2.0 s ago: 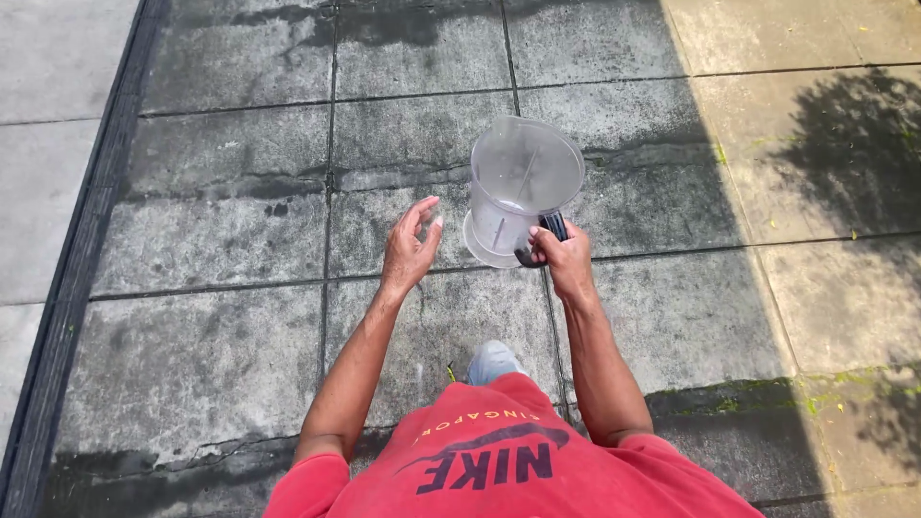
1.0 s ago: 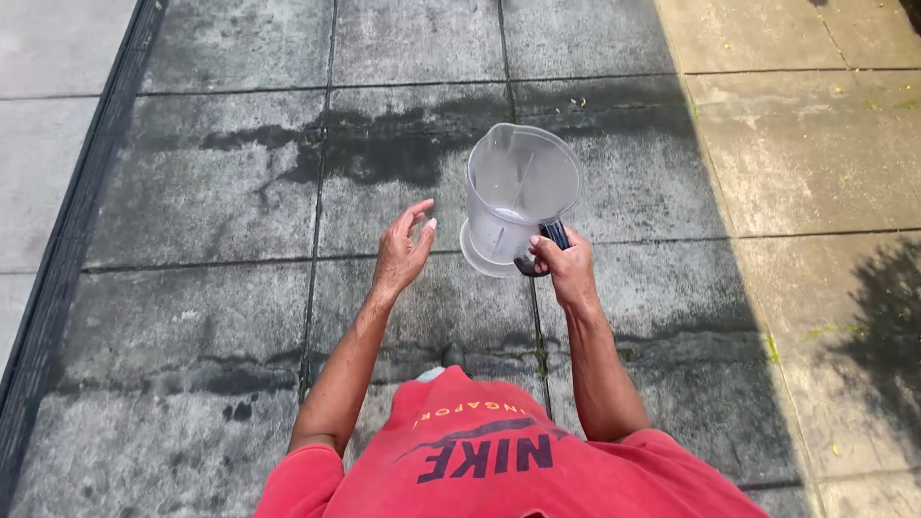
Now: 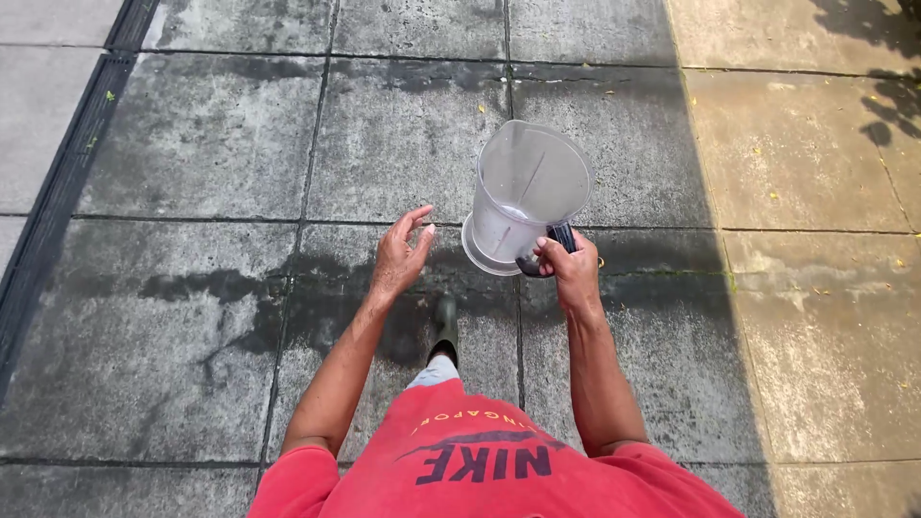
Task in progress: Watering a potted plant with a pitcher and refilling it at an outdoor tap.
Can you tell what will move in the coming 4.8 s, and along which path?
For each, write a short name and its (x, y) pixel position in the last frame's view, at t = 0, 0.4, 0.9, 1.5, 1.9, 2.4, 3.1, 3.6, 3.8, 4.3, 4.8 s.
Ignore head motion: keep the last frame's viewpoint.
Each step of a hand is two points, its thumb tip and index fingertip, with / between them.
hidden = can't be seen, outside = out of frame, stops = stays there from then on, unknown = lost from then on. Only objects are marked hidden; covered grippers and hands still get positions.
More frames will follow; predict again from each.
clear plastic pitcher with black handle: (525, 197) (532, 171) (524, 123) (512, 93) (528, 55) (509, 14) outside outside outside outside outside
left hand: (432, 231)/(428, 208) (452, 193)/(449, 171) (451, 144)/(446, 124) (439, 114)/(435, 94) (458, 82)/(455, 65) (440, 62)/(436, 47) (458, 9)/outside outside outside outside outside
right hand: (543, 240)/(542, 246) (549, 213)/(547, 217) (540, 159)/(540, 165) (527, 123)/(526, 128) (540, 89)/(542, 96) (524, 47)/(525, 56) (531, 14)/(530, 23) outside outside outside outside

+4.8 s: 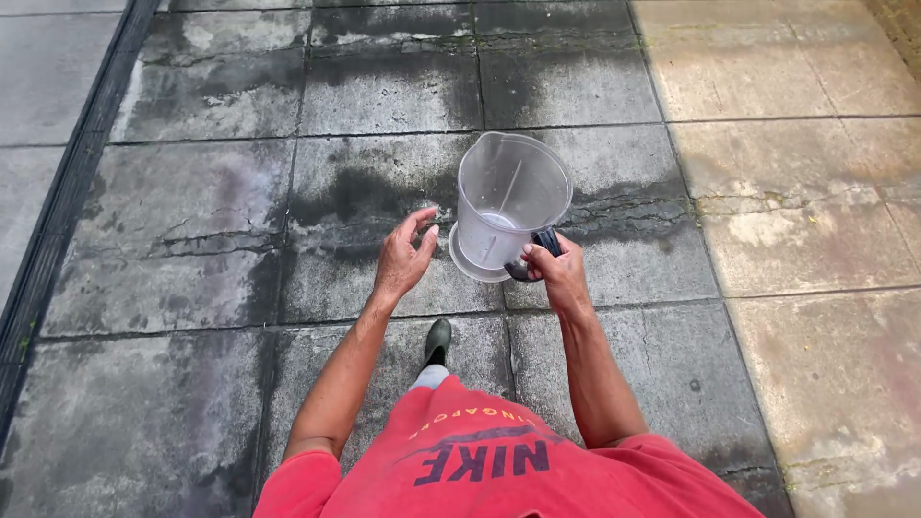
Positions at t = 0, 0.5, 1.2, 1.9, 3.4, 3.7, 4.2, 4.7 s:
clear plastic pitcher with black handle: (509, 204) (588, 254) (709, 492) outside outside (378, 95) outside outside
left hand: (436, 235)/(431, 213) (528, 214)/(522, 221) (684, 394)/(673, 390) outside outside (452, 38)/(445, 42) (863, 405)/(852, 403) outside
right hand: (529, 245)/(529, 252) (584, 313)/(585, 319) outside outside outside (311, 94)/(313, 109) outside outside

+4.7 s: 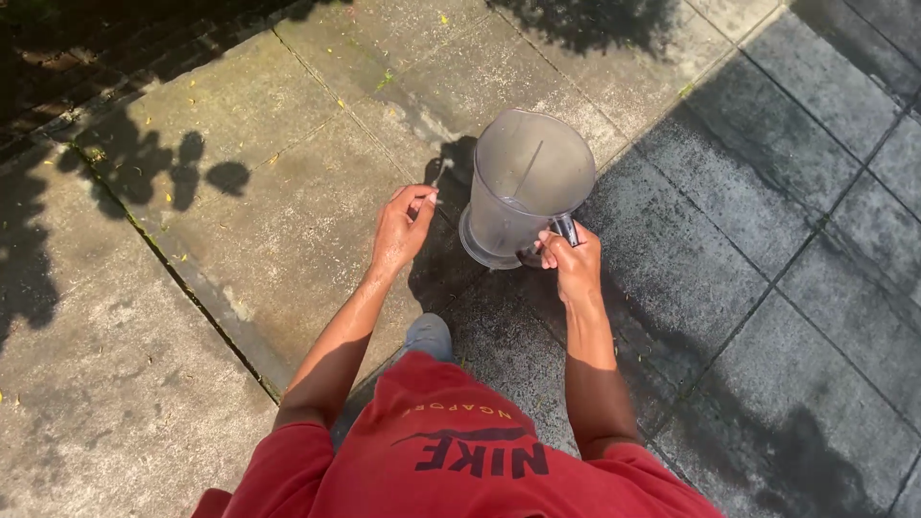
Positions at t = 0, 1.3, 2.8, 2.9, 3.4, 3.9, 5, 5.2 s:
clear plastic pitcher with black handle: (525, 189) outside outside outside outside outside stops
left hand: (432, 200)/(432, 194) outside outside outside outside outside outside outside
right hand: (545, 234)/(545, 241) outside outside outside outside outside stops

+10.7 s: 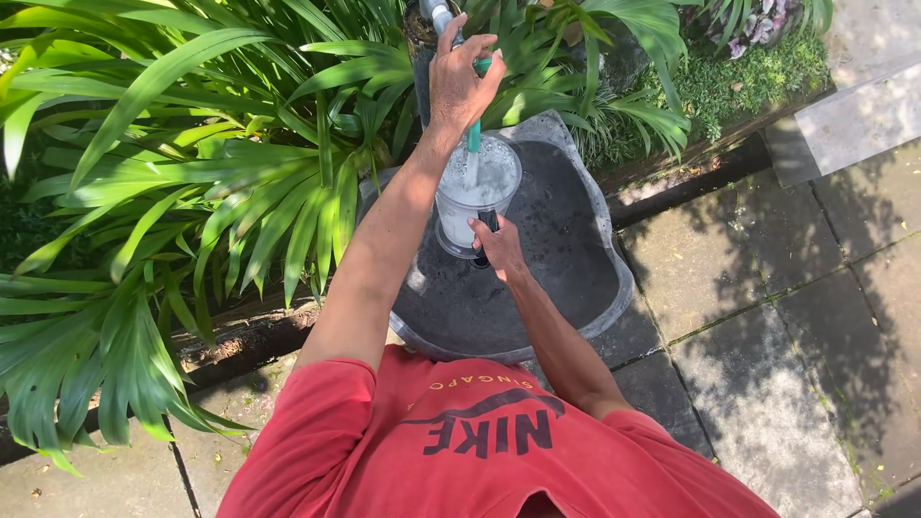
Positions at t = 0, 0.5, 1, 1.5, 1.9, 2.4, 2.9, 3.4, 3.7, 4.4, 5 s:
clear plastic pitcher with black handle: (478, 191) (476, 203) (480, 223) (474, 236) (438, 232) (202, 312) (157, 321) (178, 288) (183, 284) (159, 300) (120, 337)
left hand: (495, 57)/(492, 37) (474, 97)/(455, 48) (489, 266)/(483, 270) (466, 267)/(468, 280) (416, 267)/(415, 281) (190, 352)/(203, 363) (142, 348)/(148, 369) (163, 310)/(167, 339) (166, 312)/(173, 330) (150, 326)/(157, 348) (110, 369)/(121, 386)
right hand: (470, 221)/(475, 231) (471, 244)/(476, 252) (495, 268)/(487, 271) (503, 219)/(498, 206) (481, 222)/(468, 206) (167, 321)/(158, 301) (175, 234)/(168, 244) (146, 277)/(155, 285) (182, 268)/(193, 268) (161, 321)/(180, 320) (165, 350)/(153, 350)

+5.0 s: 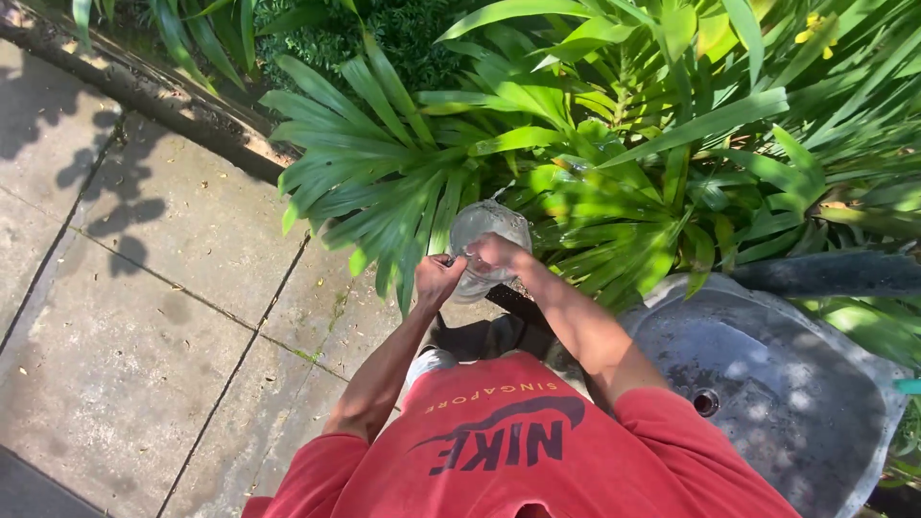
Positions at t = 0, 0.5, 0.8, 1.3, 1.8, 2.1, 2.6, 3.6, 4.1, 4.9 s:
clear plastic pitcher with black handle: (486, 246) (422, 257) (398, 267) (387, 270) (391, 268) (396, 269) (384, 235) (289, 170) (271, 155) (165, 44)
left hand: (461, 261)/(452, 277) (403, 270)/(387, 289) (375, 277)/(369, 290) (368, 282)/(359, 300) (369, 283)/(362, 296) (372, 279)/(368, 291) (360, 246)/(353, 258) (265, 172)/(254, 184) (243, 151)/(235, 165) (131, 42)/(147, 51)
right hand: (473, 264)/(462, 252) (410, 247)/(411, 251) (396, 178)/(378, 183) (380, 259)/(381, 266) (384, 251)/(387, 249) (414, 171)/(395, 170) (381, 233)/(381, 240) (304, 129)/(306, 130) (270, 101)/(261, 102) outside

